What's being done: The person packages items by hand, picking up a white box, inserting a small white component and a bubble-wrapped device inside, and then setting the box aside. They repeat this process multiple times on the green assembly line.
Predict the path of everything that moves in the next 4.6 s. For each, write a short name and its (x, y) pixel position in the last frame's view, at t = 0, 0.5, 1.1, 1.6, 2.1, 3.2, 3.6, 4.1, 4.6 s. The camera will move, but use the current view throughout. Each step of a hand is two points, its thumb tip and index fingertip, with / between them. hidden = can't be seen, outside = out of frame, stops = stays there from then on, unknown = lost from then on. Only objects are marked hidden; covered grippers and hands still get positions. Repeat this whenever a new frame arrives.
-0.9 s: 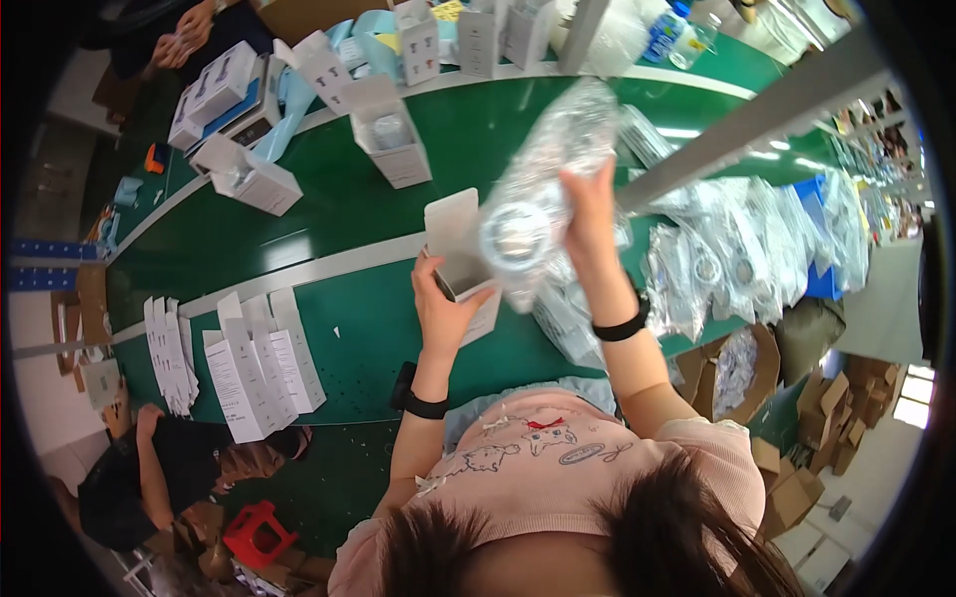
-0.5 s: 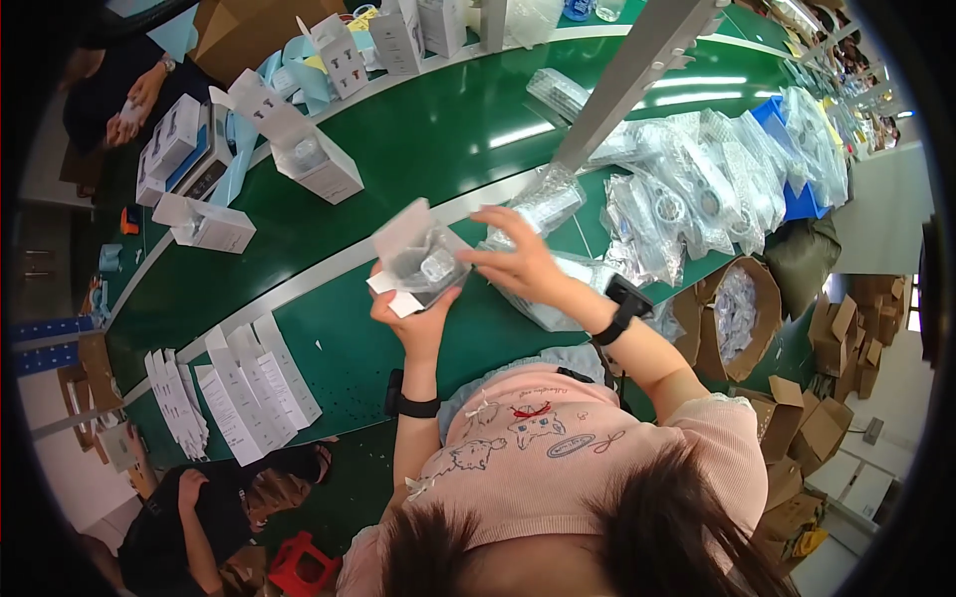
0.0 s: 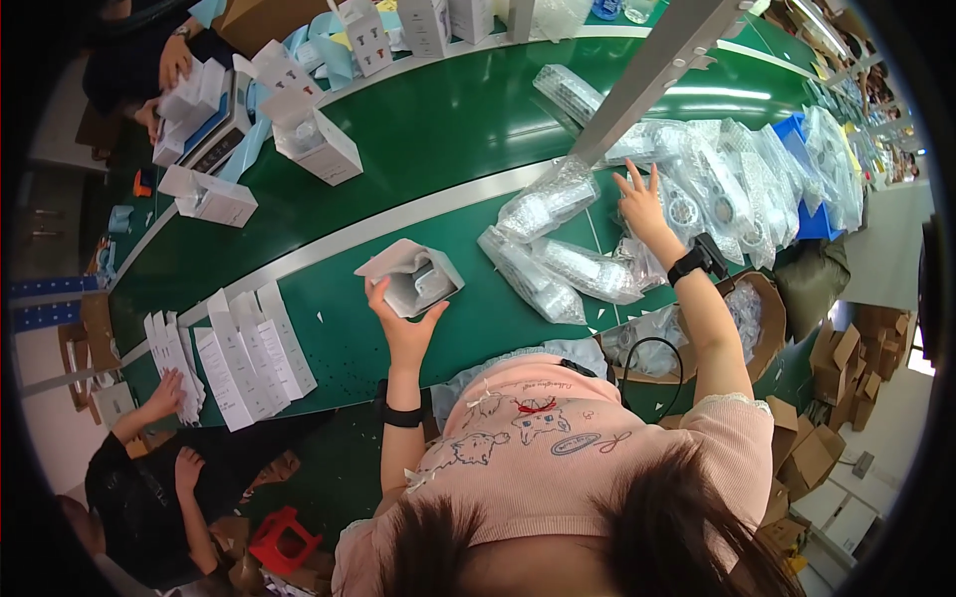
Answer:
white carton box: (414, 279) (423, 273) (422, 273) (379, 97) (344, 124) stops
small bagged white component: hidden (443, 259) (423, 274) (400, 99) (382, 108) hidden hidden hidden hidden
white carton box: (287, 340) (287, 340) (278, 332) (395, 284) (411, 271) (421, 266) stops
bubble-wrapped device: (569, 94) (569, 94) (569, 94) (569, 94) (483, 120) (451, 280) (447, 294) hidden hidden
small bagged white component: hidden hidden hidden hidden hidden hidden hidden (450, 287) (430, 275)
flat white carton with purple fan picture: hidden hidden hidden (260, 336) (345, 260) stops
left hand: (439, 302)/(385, 281) (408, 278)/(398, 284) (291, 327)/(258, 315) (416, 317)/(376, 283) (418, 276)/(377, 244) (454, 284)/(395, 278) (455, 294)/(418, 265) (416, 272)/(405, 274) (386, 259)/(375, 252)
right hand: (626, 208)/(629, 210) (485, 244)/(494, 236) (453, 288)/(438, 219) (408, 131)/(417, 77) (494, 118)/(493, 74) (558, 231)/(556, 197) (637, 246)/(632, 239) (479, 253)/(483, 243) (459, 289)/(440, 248)

